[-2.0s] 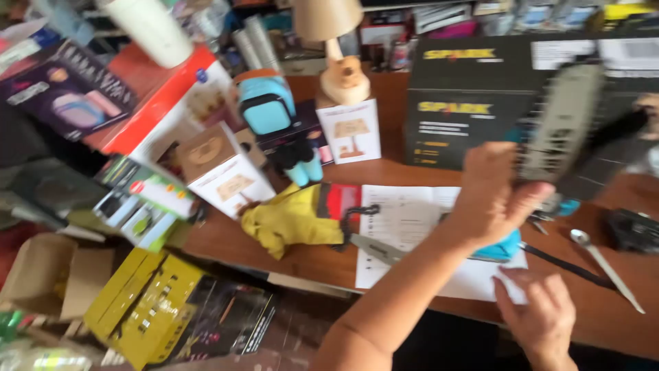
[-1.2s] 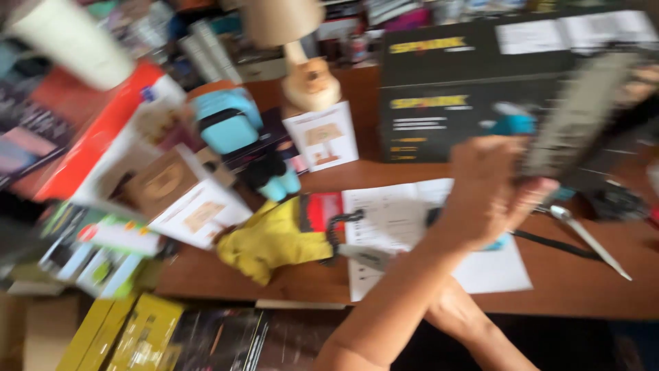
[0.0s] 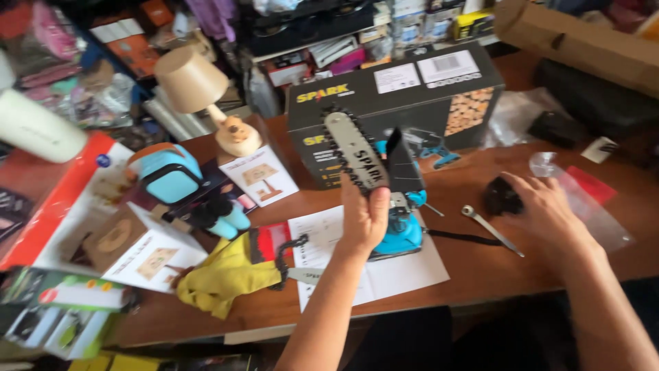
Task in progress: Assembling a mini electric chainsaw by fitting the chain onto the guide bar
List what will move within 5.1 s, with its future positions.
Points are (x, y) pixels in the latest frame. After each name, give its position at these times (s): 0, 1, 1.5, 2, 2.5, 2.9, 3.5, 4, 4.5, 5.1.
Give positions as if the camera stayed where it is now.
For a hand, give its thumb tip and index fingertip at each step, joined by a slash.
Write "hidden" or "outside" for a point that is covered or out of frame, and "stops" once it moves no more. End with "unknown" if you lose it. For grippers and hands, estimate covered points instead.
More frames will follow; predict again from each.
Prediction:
black plastic side cover: (502, 196) (406, 236) (397, 228) (396, 232) (397, 234) (396, 234) (399, 231) (400, 228) (403, 225) (405, 225)
left hand: (380, 188)/(374, 161) (380, 186)/(376, 164) (381, 187)/(383, 168) (380, 190)/(384, 171) (375, 197)/(383, 175) (371, 203)/(370, 173) (375, 204)/(385, 173) (383, 202)/(397, 164) (386, 199)/(411, 160) (385, 204)/(415, 169)
right hand: (501, 219)/(503, 174) (400, 241)/(436, 219) (398, 234)/(388, 220) (400, 241)/(385, 219) (403, 240)/(392, 222) stops

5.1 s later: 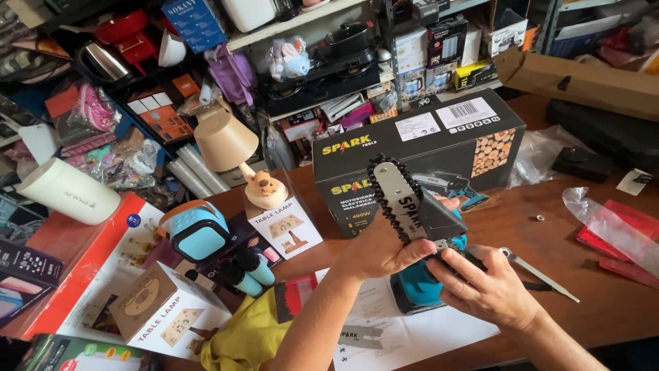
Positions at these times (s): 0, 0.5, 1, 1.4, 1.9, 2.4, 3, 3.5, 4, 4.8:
black plastic side cover: (455, 266) (459, 266) (456, 269) (452, 273) (450, 275) (457, 282) (473, 335) (463, 279) (450, 276) (446, 277)
right hand: (445, 280)/(432, 265) (443, 283)/(434, 265) (444, 286)/(430, 265) (443, 292)/(427, 261) (438, 289)/(419, 266) (445, 296)/(432, 274) (457, 362)/(462, 314) (424, 256)/(433, 260) (420, 252)/(425, 260) (462, 280)/(489, 281)

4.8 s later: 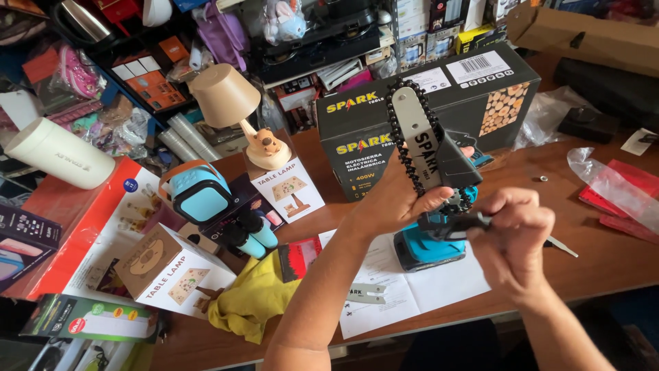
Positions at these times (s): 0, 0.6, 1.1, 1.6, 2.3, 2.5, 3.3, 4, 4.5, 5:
black plastic side cover: (463, 225) (454, 216) (448, 211) stops
right hand: (479, 227)/(509, 225) (481, 222)/(493, 211) (469, 215)/(476, 211) (456, 211)/(466, 213) (456, 203)/(463, 208) (457, 203)/(462, 210) (431, 218)/(444, 206) (430, 216)/(448, 207) (428, 219)/(477, 208) (431, 217)/(478, 199)

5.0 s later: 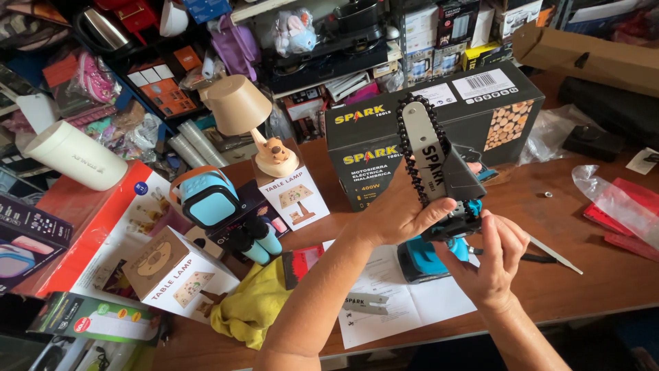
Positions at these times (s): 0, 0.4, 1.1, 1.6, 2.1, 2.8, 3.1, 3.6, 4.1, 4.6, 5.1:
black plastic side cover: (454, 226) (453, 224) (456, 223) (456, 227) (459, 229) (459, 227) (458, 227) (456, 225) (456, 223) (460, 218) (469, 216)
left hand: (451, 203)/(476, 174) (452, 205)/(476, 174) (452, 204)/(479, 173) (453, 207)/(478, 174) (462, 215)/(470, 188) (462, 203)/(472, 180) (455, 205)/(470, 187) (453, 205)/(470, 188) (454, 205)/(469, 184) (456, 203)/(453, 184) (461, 211)/(460, 190)
right hand: (438, 234)/(488, 218) (433, 231)/(483, 207) (432, 236)/(482, 201) (429, 239)/(485, 203) (430, 242)/(486, 204) (428, 240)/(485, 203) (429, 239)/(483, 202) (425, 231)/(480, 207) (433, 222)/(477, 204) (438, 237)/(491, 173) (444, 244)/(439, 167)

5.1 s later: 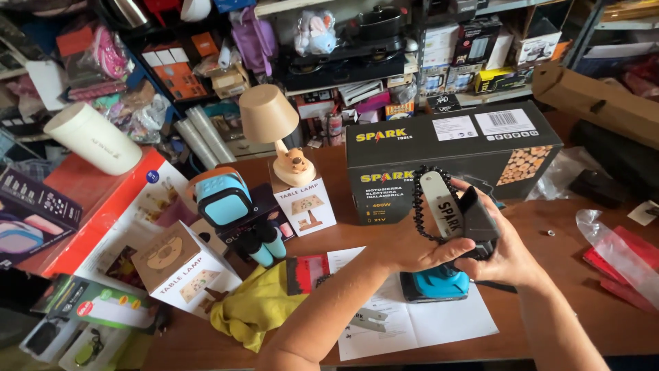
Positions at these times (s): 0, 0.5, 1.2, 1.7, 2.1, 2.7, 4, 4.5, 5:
black plastic side cover: (478, 247) (477, 250) (475, 247) (472, 248) (473, 248) (467, 251) (463, 252) stops
left hand: (476, 246)/(474, 224) (464, 252)/(461, 218) (463, 247)/(465, 229) (464, 250)/(466, 193) (455, 254)/(463, 233) (419, 248)/(417, 230) (455, 214)/(441, 210) (455, 208)/(449, 200) (455, 216)/(447, 209)
right hand: (451, 270)/(454, 197) (451, 270)/(457, 216) (450, 265)/(457, 223) (446, 261)/(456, 217) (450, 260)/(452, 207) (452, 261)/(451, 208) (448, 262)/(450, 220) stops

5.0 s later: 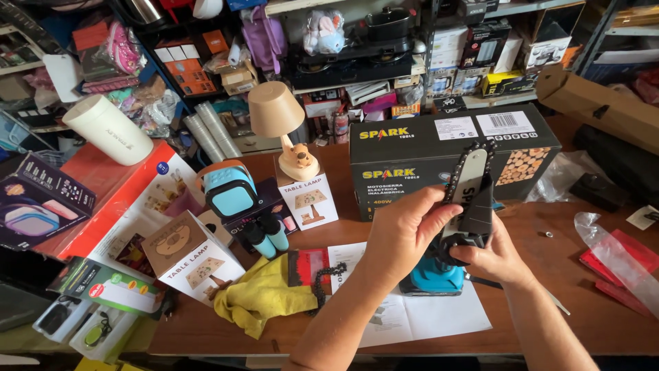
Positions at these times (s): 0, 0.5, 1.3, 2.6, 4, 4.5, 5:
left hand: (456, 207)/(449, 200) (449, 214)/(442, 205) (414, 235)/(396, 204) (436, 233)/(433, 223) (448, 266)/(422, 212) (450, 275)/(422, 219) (433, 266)/(419, 254)
right hand: (450, 253)/(453, 217) (446, 252)/(452, 210) (444, 254)/(447, 215) (450, 251)/(453, 219) (450, 244)/(453, 211) (447, 251)/(449, 224) (457, 255)/(447, 198)

